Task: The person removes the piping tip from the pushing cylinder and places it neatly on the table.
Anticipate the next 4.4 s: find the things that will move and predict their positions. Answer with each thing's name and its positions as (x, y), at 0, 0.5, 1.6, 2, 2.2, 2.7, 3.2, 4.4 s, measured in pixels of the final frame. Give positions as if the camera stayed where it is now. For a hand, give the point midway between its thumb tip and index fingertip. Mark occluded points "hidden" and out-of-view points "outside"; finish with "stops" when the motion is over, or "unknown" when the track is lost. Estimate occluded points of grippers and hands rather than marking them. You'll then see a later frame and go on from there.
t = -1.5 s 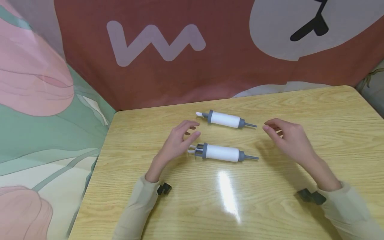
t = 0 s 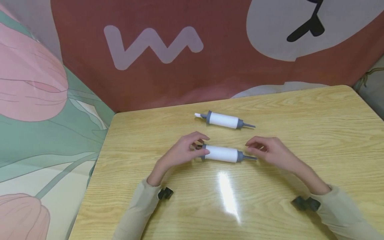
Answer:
gray piping tip: (244, 157) (241, 158) (241, 158) (242, 157) (243, 156) (246, 151) (248, 148) (249, 146)
left hand: (210, 147) (211, 151) (211, 156) (212, 157) (212, 155) (213, 151) stops
right hand: (248, 150) (245, 158) (242, 158) (240, 158) (240, 157) (243, 152) (245, 149) (249, 146)

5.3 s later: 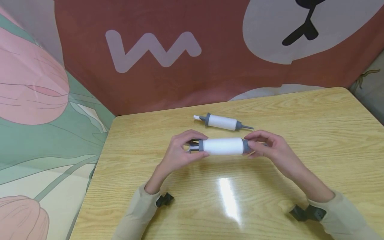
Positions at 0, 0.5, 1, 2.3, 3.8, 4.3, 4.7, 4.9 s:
white piping cylinder with gray plunger handle: (218, 146) (219, 148) (219, 149) (216, 149) (219, 147) (221, 144) (221, 157) (220, 157)
gray piping tip: (248, 146) (248, 147) (249, 147) (247, 148) (249, 147) (251, 143) (251, 164) (251, 161)
right hand: (248, 143) (245, 146) (246, 146) (244, 148) (248, 146) (250, 144) (250, 173) (247, 173)

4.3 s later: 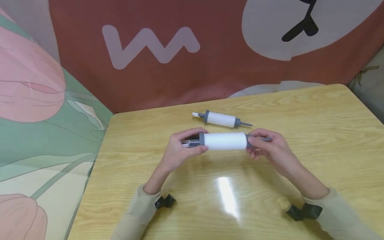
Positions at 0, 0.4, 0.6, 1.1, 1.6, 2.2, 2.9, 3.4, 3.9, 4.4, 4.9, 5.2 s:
white piping cylinder with gray plunger handle: (220, 141) (220, 154) (219, 154) (219, 154) (221, 152) (214, 147) (226, 141) (228, 144) (234, 150) (236, 152) (228, 162) (221, 141)
gray piping tip: (250, 141) (250, 162) (249, 159) (249, 158) (249, 156) (239, 152) (257, 138) (258, 140) (265, 144) (269, 148) (268, 155) (255, 137)
left hand: (209, 141) (209, 150) (208, 150) (208, 149) (212, 149) (204, 142) (215, 142) (217, 147) (225, 154) (225, 154) (221, 154) (208, 137)
right hand: (249, 141) (249, 170) (246, 171) (244, 164) (244, 163) (239, 154) (254, 136) (251, 136) (258, 137) (267, 141) (258, 153) (253, 138)

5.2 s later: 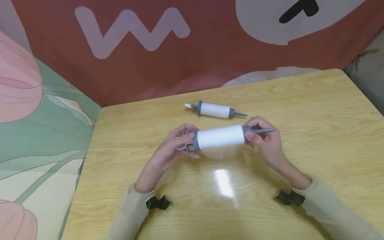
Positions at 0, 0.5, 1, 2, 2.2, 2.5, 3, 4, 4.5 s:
white piping cylinder with gray plunger handle: (215, 137) (209, 133) (208, 132) (209, 134) stops
gray piping tip: (251, 132) (241, 130) (241, 129) (240, 131) stops
left hand: (201, 133) (193, 129) stops
right hand: (249, 133) (242, 129) (241, 127) (243, 128) stops

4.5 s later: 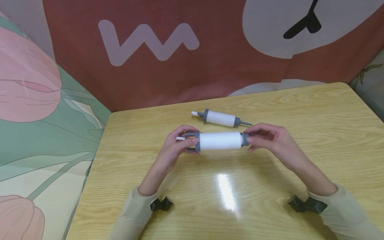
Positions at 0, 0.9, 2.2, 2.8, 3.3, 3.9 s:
white piping cylinder with gray plunger handle: (215, 141) (216, 141) (212, 138) (211, 138) stops
gray piping tip: (246, 139) (248, 139) (249, 136) (250, 135) stops
right hand: (248, 137) (248, 137) (253, 135) (254, 134) stops

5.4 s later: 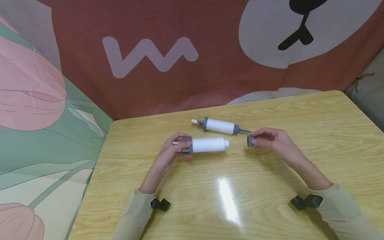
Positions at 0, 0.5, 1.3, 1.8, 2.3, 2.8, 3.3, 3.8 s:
left hand: (193, 140) (192, 141) (193, 144) (194, 145) (194, 148) stops

